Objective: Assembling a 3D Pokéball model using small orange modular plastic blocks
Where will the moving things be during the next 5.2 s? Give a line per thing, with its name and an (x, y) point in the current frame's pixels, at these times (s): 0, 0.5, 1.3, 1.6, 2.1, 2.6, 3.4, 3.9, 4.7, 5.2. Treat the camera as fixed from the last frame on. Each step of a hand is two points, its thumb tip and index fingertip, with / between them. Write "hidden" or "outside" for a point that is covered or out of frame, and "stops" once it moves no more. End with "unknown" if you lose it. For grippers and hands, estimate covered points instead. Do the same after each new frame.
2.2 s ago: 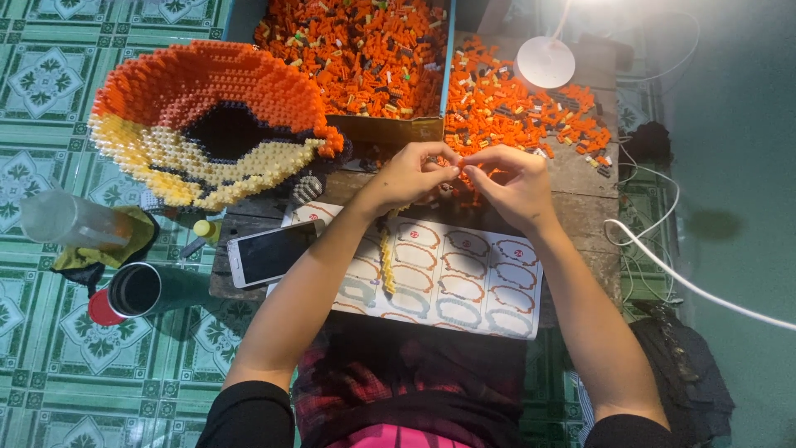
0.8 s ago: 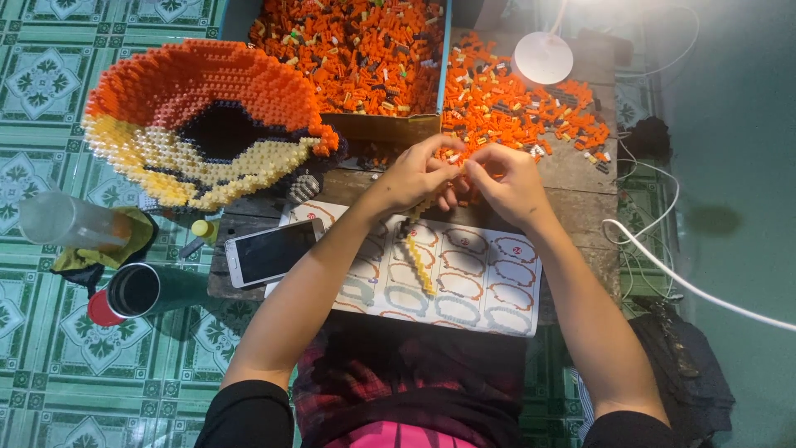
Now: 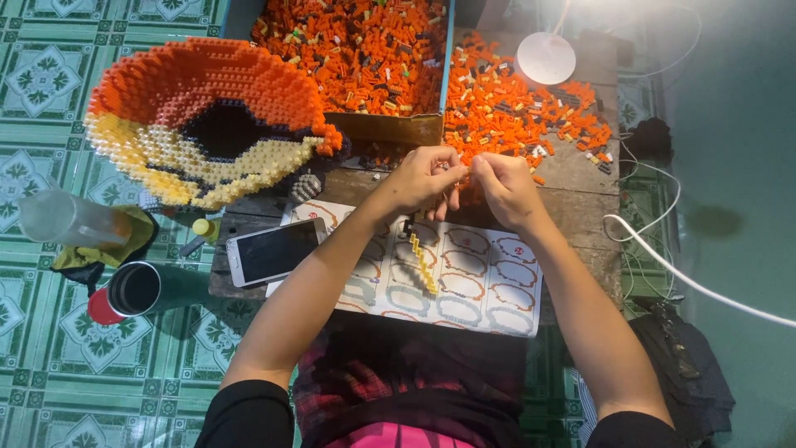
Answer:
long yellow and black block chain: (415, 245) (412, 240) (408, 246) (408, 244) (405, 244) (419, 243) (430, 244) (440, 238) (442, 238) (452, 237)
left hand: (467, 170)/(463, 184) (458, 160)/(460, 173) (469, 181)/(472, 195) (461, 181)/(466, 196) (463, 178)/(466, 193) (461, 179)/(467, 160) (456, 182)/(468, 152) (467, 180)/(464, 196) (470, 176)/(466, 198) (469, 187)/(483, 188)
right hand: (476, 156)/(476, 189) (489, 142)/(495, 175) (484, 154)/(490, 181) (468, 164)/(478, 191) (467, 165)/(473, 190) (474, 163)/(485, 187) (468, 158)/(477, 181) (478, 151)/(477, 172) (476, 155)/(478, 184) (471, 157)/(478, 177)

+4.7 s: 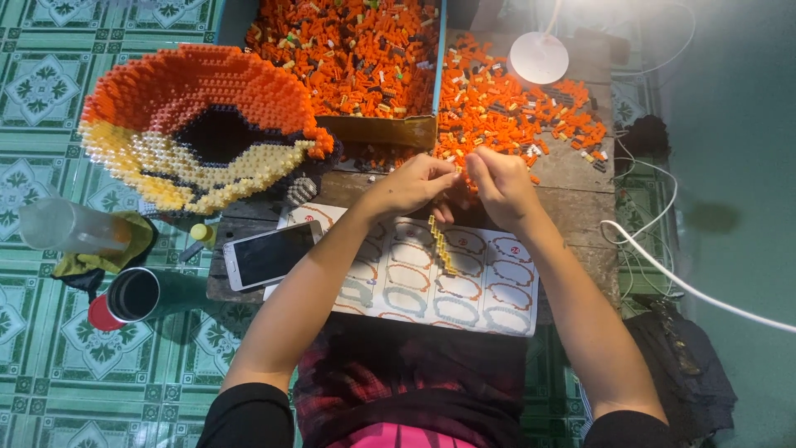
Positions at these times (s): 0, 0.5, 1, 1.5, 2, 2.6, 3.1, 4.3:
long yellow and black block chain: (439, 239) (449, 238) (456, 234) (455, 229) (457, 226) (457, 220) (454, 208) (449, 206)
left hand: (465, 176)/(462, 198) (464, 187)/(479, 188) (465, 180)/(473, 192) (463, 178)/(468, 195) (466, 177)/(473, 190) (467, 177)/(476, 186) (468, 174)/(475, 183) (459, 168)/(460, 158)
right hand: (471, 155)/(474, 184) (466, 158)/(474, 177) (478, 147)/(491, 171) (471, 153)/(476, 178) (469, 155)/(475, 183) (469, 152)/(479, 170) (470, 151)/(491, 176) (463, 162)/(472, 183)

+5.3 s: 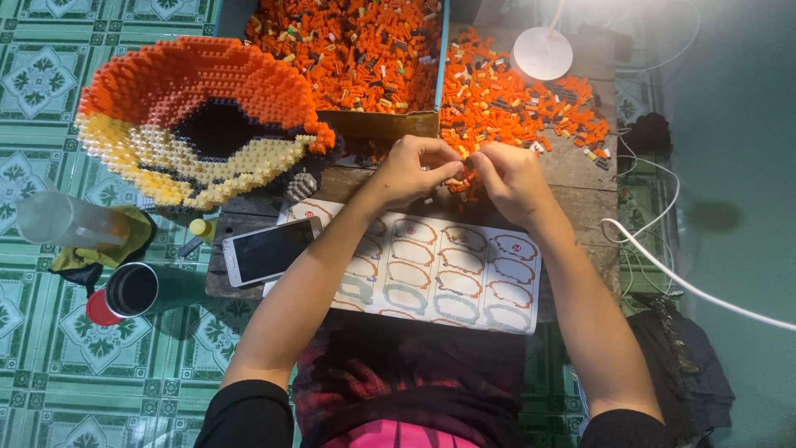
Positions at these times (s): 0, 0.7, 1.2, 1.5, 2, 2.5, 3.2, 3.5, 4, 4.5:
left hand: (460, 168)/(466, 161) (456, 168)/(463, 160) (460, 168)/(462, 157) (459, 166)/(462, 156) (456, 161)/(458, 154) (447, 142)/(449, 141) (447, 145)/(449, 142) (446, 144)/(448, 142) (448, 145)/(450, 141) (442, 129)/(450, 122)
right hand: (477, 152)/(475, 171) (500, 140)/(483, 156) (470, 156)/(465, 163) (470, 153)/(463, 155) (469, 151)/(464, 152) (463, 178)/(460, 174) (472, 191)/(466, 174) (474, 186)/(467, 171) (461, 190)/(455, 180) (429, 198)/(426, 190)

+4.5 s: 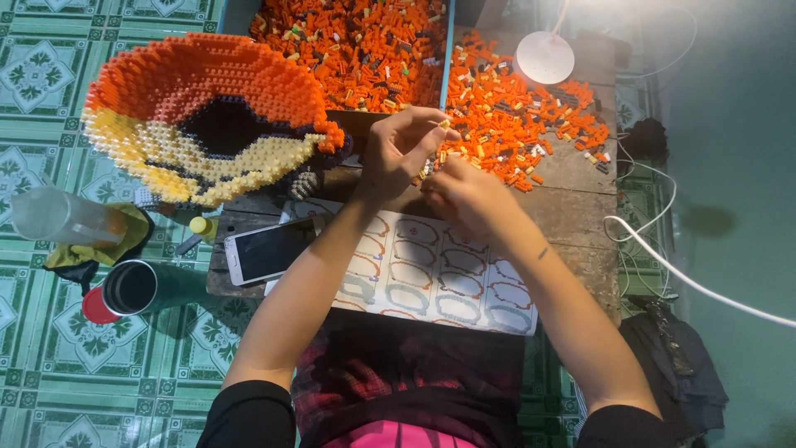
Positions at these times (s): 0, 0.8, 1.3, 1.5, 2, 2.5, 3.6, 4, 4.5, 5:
left hand: (448, 129)/(456, 122) (444, 128)/(434, 113) (467, 159)/(467, 132) (462, 155)/(464, 142) (462, 152)/(465, 139) (461, 150)/(460, 147) (454, 141)/(457, 132) (459, 146)/(459, 141) (454, 148)/(457, 142) (462, 151)/(470, 141)
right hand: (432, 197)/(428, 190) (467, 173)/(463, 180) (473, 156)/(465, 161) (469, 158)/(464, 164) (477, 150)/(471, 147) (472, 162)/(469, 163) (465, 163)/(469, 167) (473, 153)/(467, 153) (469, 158)/(472, 165) (474, 154)/(469, 152)

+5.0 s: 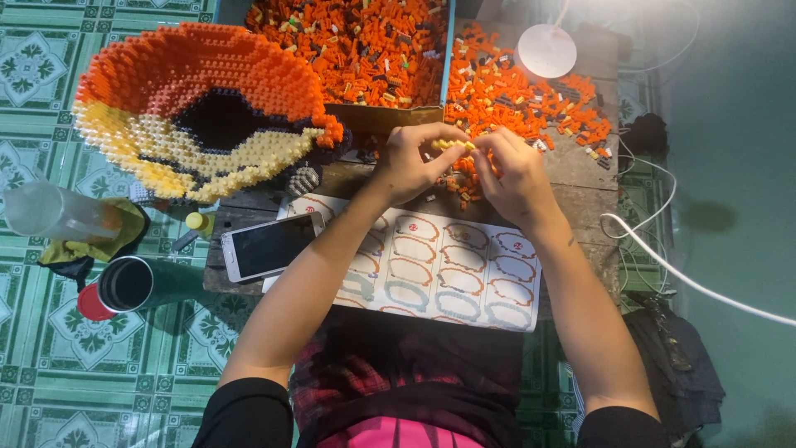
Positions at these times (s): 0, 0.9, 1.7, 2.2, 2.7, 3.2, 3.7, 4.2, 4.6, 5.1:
short yellow block chain: (454, 146) (453, 148) (470, 152) stops
right hand: (475, 150)/(470, 147) (499, 140)/(492, 153) (482, 148)/(492, 155) (472, 164)/(471, 165) (476, 166)/(473, 167) (481, 160)/(476, 161) (479, 151)/(475, 148) (480, 156)/(474, 157) (477, 159)/(470, 162) (481, 156)/(475, 168)

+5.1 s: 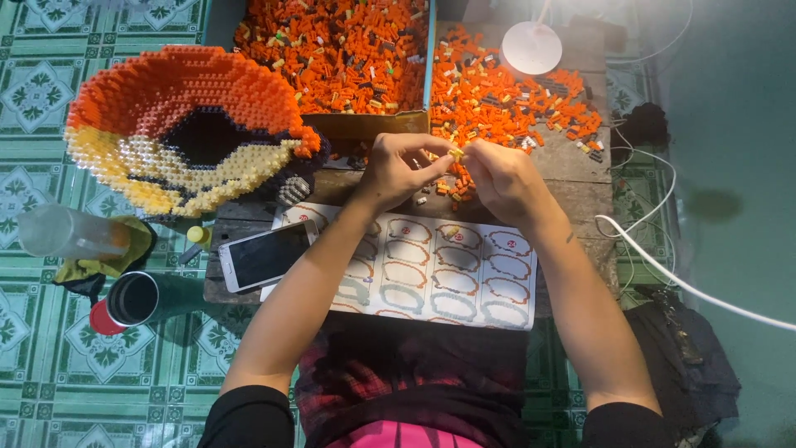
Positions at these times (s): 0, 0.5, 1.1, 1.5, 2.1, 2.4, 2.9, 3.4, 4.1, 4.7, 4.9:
dark gray block strip: (553, 87) (521, 101) (482, 119) (455, 131) (449, 147) (454, 147) (458, 152) (457, 150) (466, 132) hidden hidden
left hand: (449, 160)/(456, 149) (439, 162)/(444, 145) (439, 148)/(444, 149) (455, 164)/(453, 126) (440, 138)/(451, 137) (449, 149)/(455, 140) (453, 150)/(457, 145) (451, 149)/(458, 144) (442, 144)/(452, 123) (430, 138)/(426, 145) (438, 132)/(440, 134)
right hand: (467, 157)/(462, 169) (527, 103)/(522, 101) (554, 87)/(552, 82) (454, 144)/(463, 136) (461, 147)/(451, 150) (463, 151)/(456, 159) (469, 151)/(460, 155) (467, 147)/(456, 148) (489, 130)/(478, 153) (521, 124)/(535, 146) (444, 192)/(451, 172)

